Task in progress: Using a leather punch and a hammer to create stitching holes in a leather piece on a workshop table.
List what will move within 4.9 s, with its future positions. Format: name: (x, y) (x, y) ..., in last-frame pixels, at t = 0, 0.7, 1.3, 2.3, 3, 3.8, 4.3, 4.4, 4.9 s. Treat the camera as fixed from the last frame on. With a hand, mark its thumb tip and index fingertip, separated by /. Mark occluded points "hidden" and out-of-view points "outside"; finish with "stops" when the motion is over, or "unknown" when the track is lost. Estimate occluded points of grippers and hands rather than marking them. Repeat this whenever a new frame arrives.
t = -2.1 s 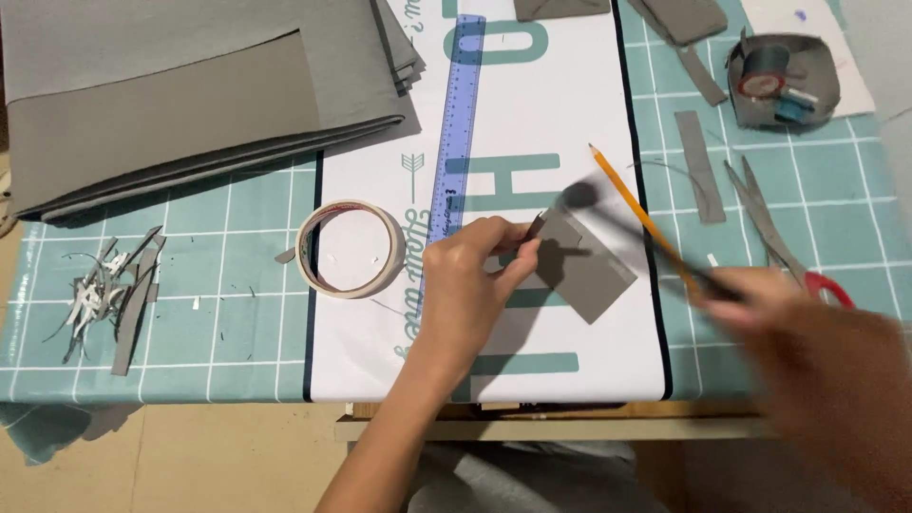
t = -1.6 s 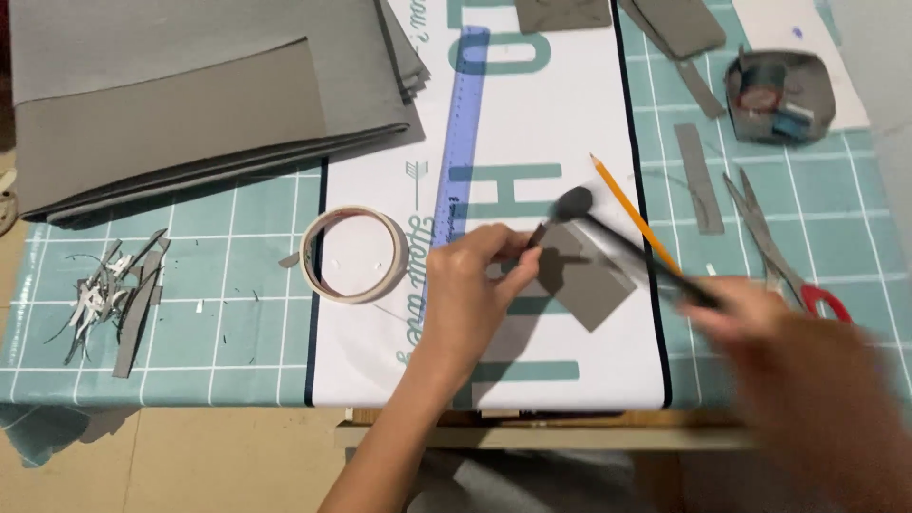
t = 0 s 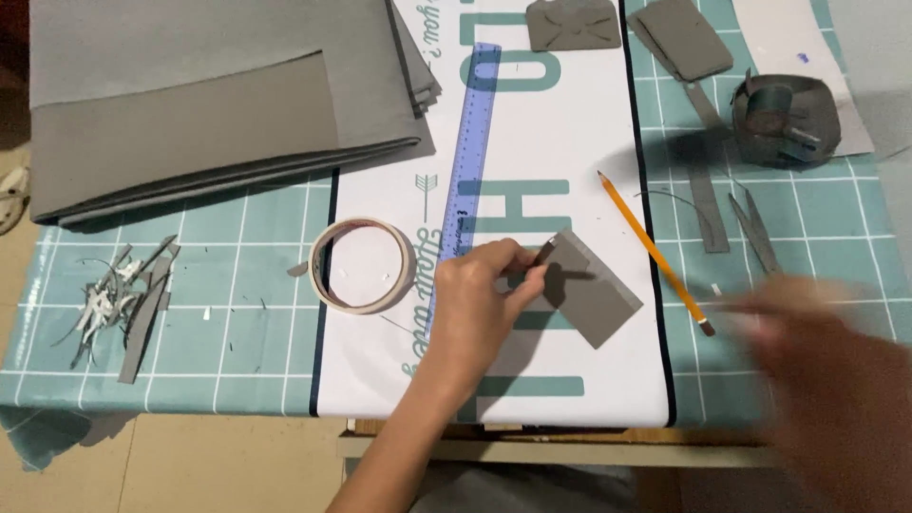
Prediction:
black mallet: (720, 214) (635, 251) (541, 292) (543, 270) (538, 244) (560, 221) stops
metal pronged leather punch: (543, 254) (545, 249) (553, 242) (538, 239) (574, 234) (593, 242) stops
left hand: (547, 271)/(531, 266) (545, 268)/(533, 262) (540, 264)/(528, 279) (538, 273)/(525, 249) (513, 289)/(522, 265) (521, 308)/(528, 267) (535, 326)/(542, 280) stops

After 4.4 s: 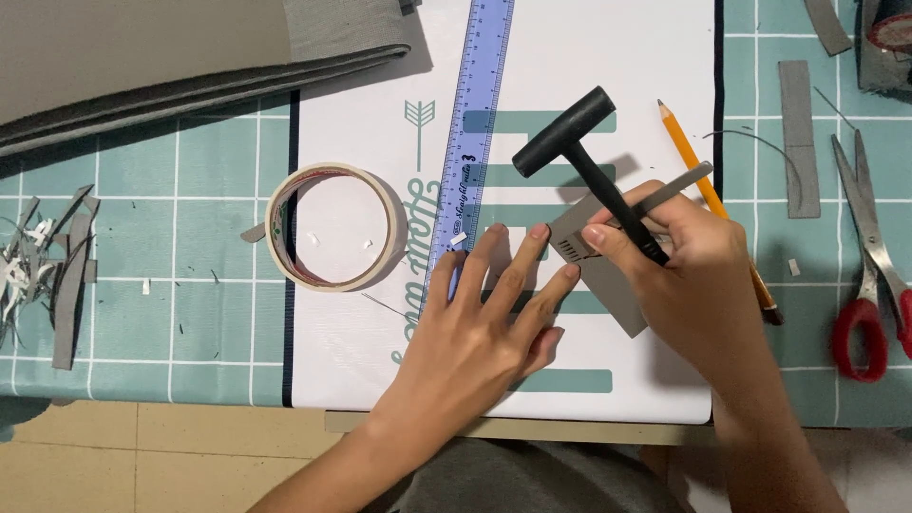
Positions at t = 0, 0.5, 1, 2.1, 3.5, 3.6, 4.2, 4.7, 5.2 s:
black mallet: (597, 181) (596, 177) (593, 174) (568, 204) (572, 195) (570, 200) (549, 212) (593, 267) (850, 286)
metal pronged leather punch: (641, 208) (639, 207) (637, 208) (626, 223) (628, 217) (626, 219) (622, 236) (612, 253) (600, 257)
left hand: (556, 318)/(570, 264) (554, 318)/(569, 264) (555, 319)/(569, 264) (558, 319)/(572, 265) (566, 328)/(580, 272) (566, 326)/(579, 271) (653, 269)/(619, 222) (634, 240)/(614, 240) (603, 261)/(596, 261)
right hand: (594, 228)/(598, 231) (592, 231)/(594, 235) (594, 231)/(596, 235) (580, 244)/(598, 241) (580, 245)/(593, 230) (581, 244)/(595, 231) (602, 261)/(610, 271) (605, 301)/(605, 274) (893, 379)/(818, 344)

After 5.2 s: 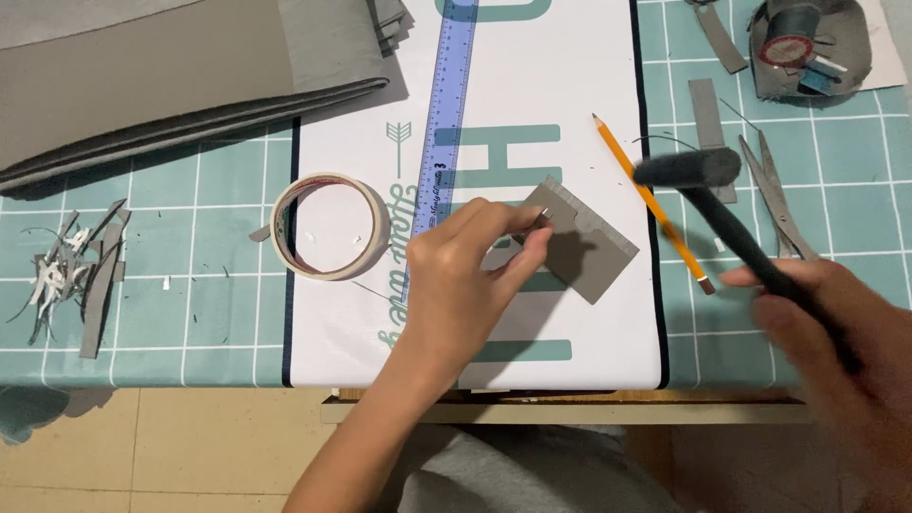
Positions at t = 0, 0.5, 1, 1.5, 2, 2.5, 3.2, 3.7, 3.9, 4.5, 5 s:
black mallet: (737, 238) (632, 239) (668, 228) (697, 225) (735, 222) (786, 217) (523, 256) (516, 230) (514, 228) (522, 203) (546, 195)
metal pronged leather punch: (537, 221) (534, 224) (541, 219) (546, 228) (544, 216) (550, 229) (559, 213) (558, 205) (562, 209) (570, 208) (586, 210)
left hand: (540, 225)/(533, 224) (544, 227)/(523, 233) (545, 233)/(532, 229) (546, 241)/(535, 228) (547, 234)/(533, 229) (547, 237)/(531, 236) (538, 230)/(526, 252) (520, 274)/(519, 260) (546, 300)/(522, 256) (528, 296)/(527, 246) (554, 342)/(549, 262)
right hand: (775, 307)/(722, 289) (729, 334)/(733, 323) (703, 315)/(697, 289) (707, 329)/(703, 316) (697, 329)/(703, 302) (759, 293)/(755, 271) (553, 204)/(556, 228) (534, 238)/(534, 223) (533, 238)/(531, 224) (543, 231)/(563, 243) (554, 233)/(563, 247)

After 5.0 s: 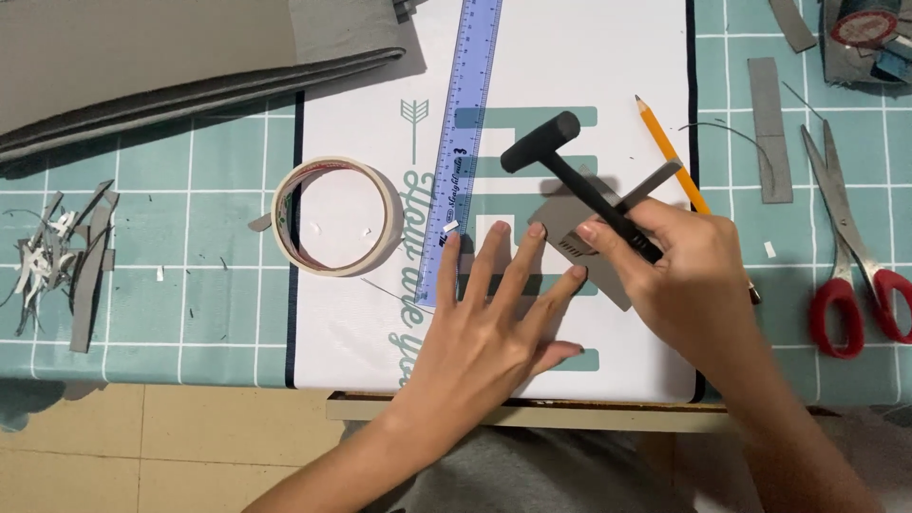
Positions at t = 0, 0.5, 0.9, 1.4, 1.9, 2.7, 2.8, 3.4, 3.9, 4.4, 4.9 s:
black mallet: (579, 185) (574, 186) (573, 186) (565, 189) (562, 193) (514, 198) (518, 199) (815, 269) (801, 257) (788, 245) (774, 233)
metal pronged leather punch: (624, 205) (617, 203) (618, 205) (615, 206) (617, 208) (615, 220) (617, 213) (596, 231) stops
left hand: (578, 348)/(580, 263) (583, 359)/(581, 261) (584, 358)/(581, 260) (584, 360)/(580, 262) (583, 359)/(580, 262) (641, 229)/(608, 195) (629, 200)/(616, 200) (599, 241)/(588, 231) (595, 245)/(578, 242) stops
right hand: (585, 230)/(594, 245) (582, 229)/(594, 253) (583, 230)/(583, 234) (582, 233)/(584, 233) (579, 233)/(592, 226) (614, 250)/(634, 282) (604, 249)/(624, 270) (820, 343)/(803, 297) (821, 431)/(856, 363) (849, 345)/(854, 362) (808, 329)/(812, 328)

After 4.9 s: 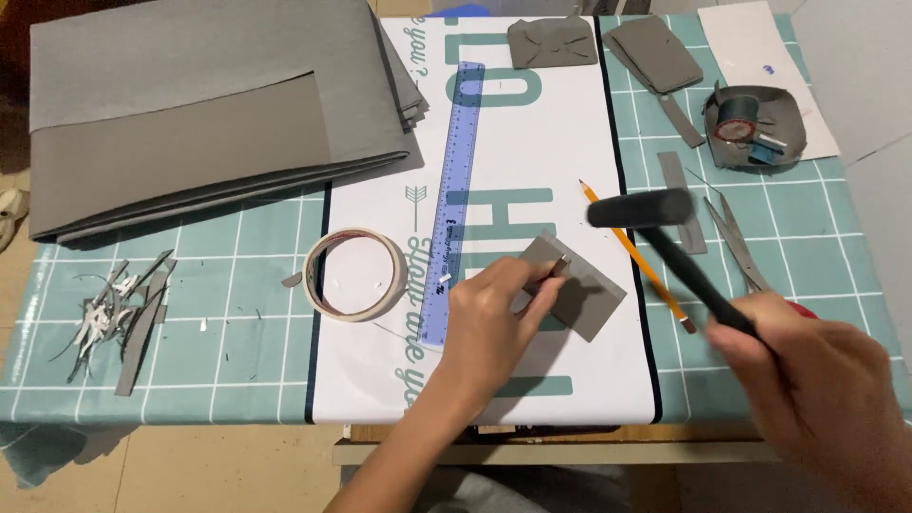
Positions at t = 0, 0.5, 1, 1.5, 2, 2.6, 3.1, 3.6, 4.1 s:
black mallet: (687, 271) (676, 268) (633, 280) (600, 303) (553, 276) (549, 280) (540, 260) (554, 237) (544, 245)
metal pronged leather punch: (556, 268) (551, 276) (561, 268) (553, 281) (563, 268) (571, 267) (580, 255) (595, 254) (587, 260)
left hand: (557, 282)/(544, 280) (556, 284)/(542, 280) (559, 285)/(546, 282) (559, 288)/(540, 292) (549, 288)/(540, 281) (550, 309)/(540, 292) (553, 340)/(542, 303) (535, 338)/(541, 302) (533, 335)/(542, 300)
right hand: (720, 338)/(728, 341) (735, 365)/(753, 347) (681, 360)/(702, 355) (705, 372)/(666, 356) (560, 278)/(558, 254) (547, 277)/(562, 286) (552, 274)/(561, 276) (564, 272)/(563, 275) (561, 276)/(562, 279)

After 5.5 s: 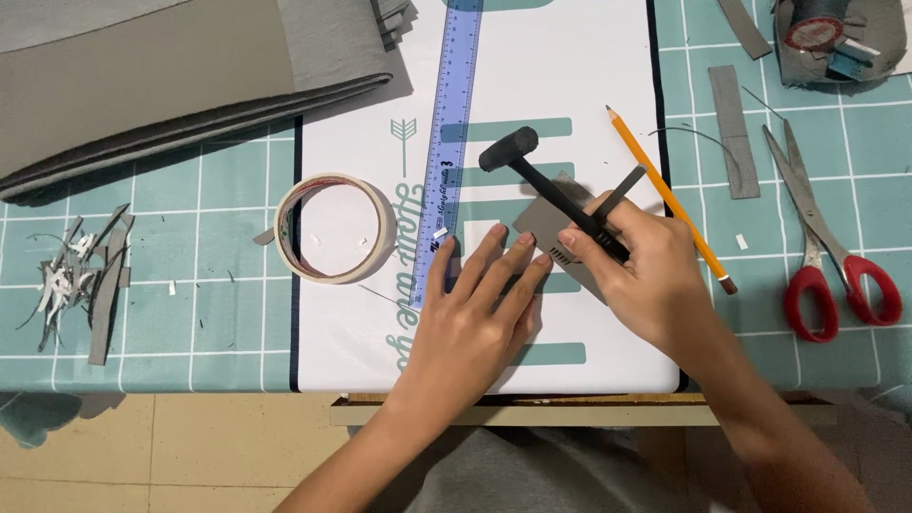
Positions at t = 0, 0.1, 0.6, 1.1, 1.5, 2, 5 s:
black mallet: (550, 191) (550, 191) (547, 203) (548, 202) (548, 202) (546, 206) (798, 232)
metal pronged leather punch: (604, 209) (604, 209) (606, 215) (604, 213) (606, 216) (603, 217) (578, 230)
left hand: (528, 300)/(548, 258) (528, 300)/(548, 258) (528, 300)/(548, 259) (527, 300)/(547, 259) (524, 303)/(547, 259) (526, 300)/(546, 260) (590, 245)/(568, 247)
right hand: (574, 225)/(572, 234) (572, 226)/(571, 234) (571, 234)/(573, 243) (572, 233)/(574, 240) (569, 228)/(574, 239) (568, 233)/(574, 239) outside/(852, 229)

